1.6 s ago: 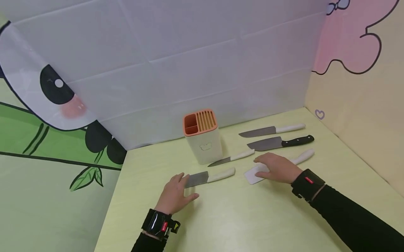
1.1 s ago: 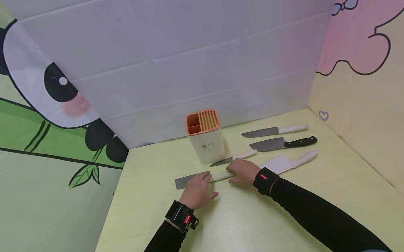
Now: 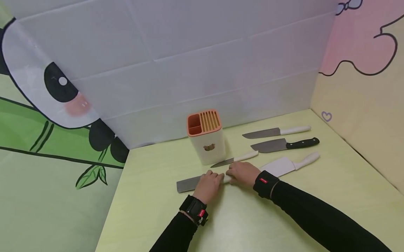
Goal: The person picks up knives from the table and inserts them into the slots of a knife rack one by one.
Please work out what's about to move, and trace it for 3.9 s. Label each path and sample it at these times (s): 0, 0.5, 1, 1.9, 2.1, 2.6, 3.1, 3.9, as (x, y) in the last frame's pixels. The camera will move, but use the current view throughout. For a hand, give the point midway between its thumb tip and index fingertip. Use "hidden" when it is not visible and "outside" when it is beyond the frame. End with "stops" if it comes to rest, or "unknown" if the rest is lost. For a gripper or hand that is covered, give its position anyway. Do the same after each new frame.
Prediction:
cream-handled knife with rectangular blade: (203, 179) (206, 176) (222, 170) (227, 167) (228, 167) (230, 163) (232, 152) (210, 107)
left hand: (217, 179) (217, 174) (223, 161) (227, 155) (227, 155) (222, 156) (200, 145) (190, 129)
right hand: (225, 179) (221, 171) (227, 150) (226, 147) (225, 146) (225, 142) (226, 128) (200, 79)

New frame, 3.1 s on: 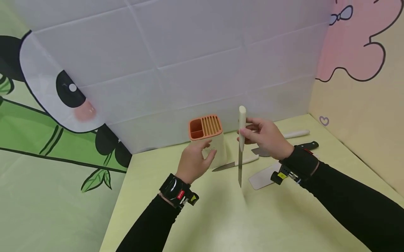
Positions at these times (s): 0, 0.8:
cream-handled knife with rectangular blade: (241, 150) (221, 108)
left hand: (209, 145) (197, 131)
right hand: (234, 128) (210, 83)

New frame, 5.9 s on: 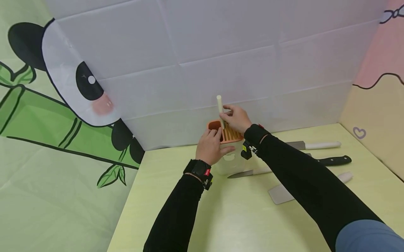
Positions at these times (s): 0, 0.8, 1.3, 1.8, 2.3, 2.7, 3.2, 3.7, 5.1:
left hand: (222, 138) (221, 140) (217, 140) (212, 152) (221, 170) (227, 176) (229, 180) unknown
right hand: (216, 110) (229, 111) (256, 118) (267, 132) (264, 163) (260, 170) (256, 174) (256, 174) (258, 177)

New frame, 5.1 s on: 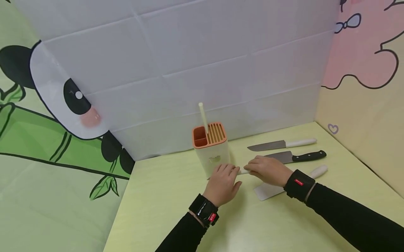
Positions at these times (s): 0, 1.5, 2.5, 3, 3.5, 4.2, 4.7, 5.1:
small white-handled paring knife: (241, 172) (240, 172) (242, 171) (246, 170) (250, 155) (230, 128) (220, 112) (212, 110)
left hand: (234, 175) (236, 171) (237, 168) (232, 167) (214, 157) (209, 145) (212, 149) (214, 150)
right hand: (242, 171) (240, 159) (240, 157) (243, 151) (244, 135) (223, 108) (212, 94) (205, 92)

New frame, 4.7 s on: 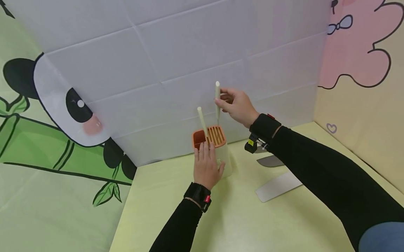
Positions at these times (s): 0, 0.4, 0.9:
small white-handled paring knife: (218, 115) (210, 114) (208, 118)
right hand: (210, 97) (203, 96) (200, 101)

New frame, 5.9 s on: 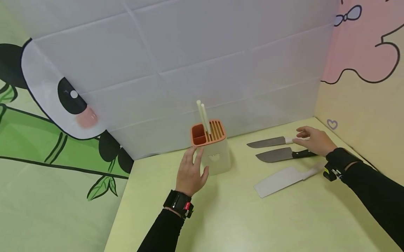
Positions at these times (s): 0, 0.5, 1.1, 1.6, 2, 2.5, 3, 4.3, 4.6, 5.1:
black-handled chef's knife: (291, 154) (291, 154) (292, 154) (293, 154) (294, 154) (293, 154) (291, 153) (277, 167) (271, 172) (266, 176)
left hand: (199, 157) (186, 168) (184, 174) (186, 177) (187, 178) (187, 179) (189, 179) (255, 177) (266, 175) (263, 177)
right hand: (289, 135) (304, 150) (300, 153) (296, 155) (297, 156) (297, 156) (295, 156) (279, 170) (271, 173) (263, 175)

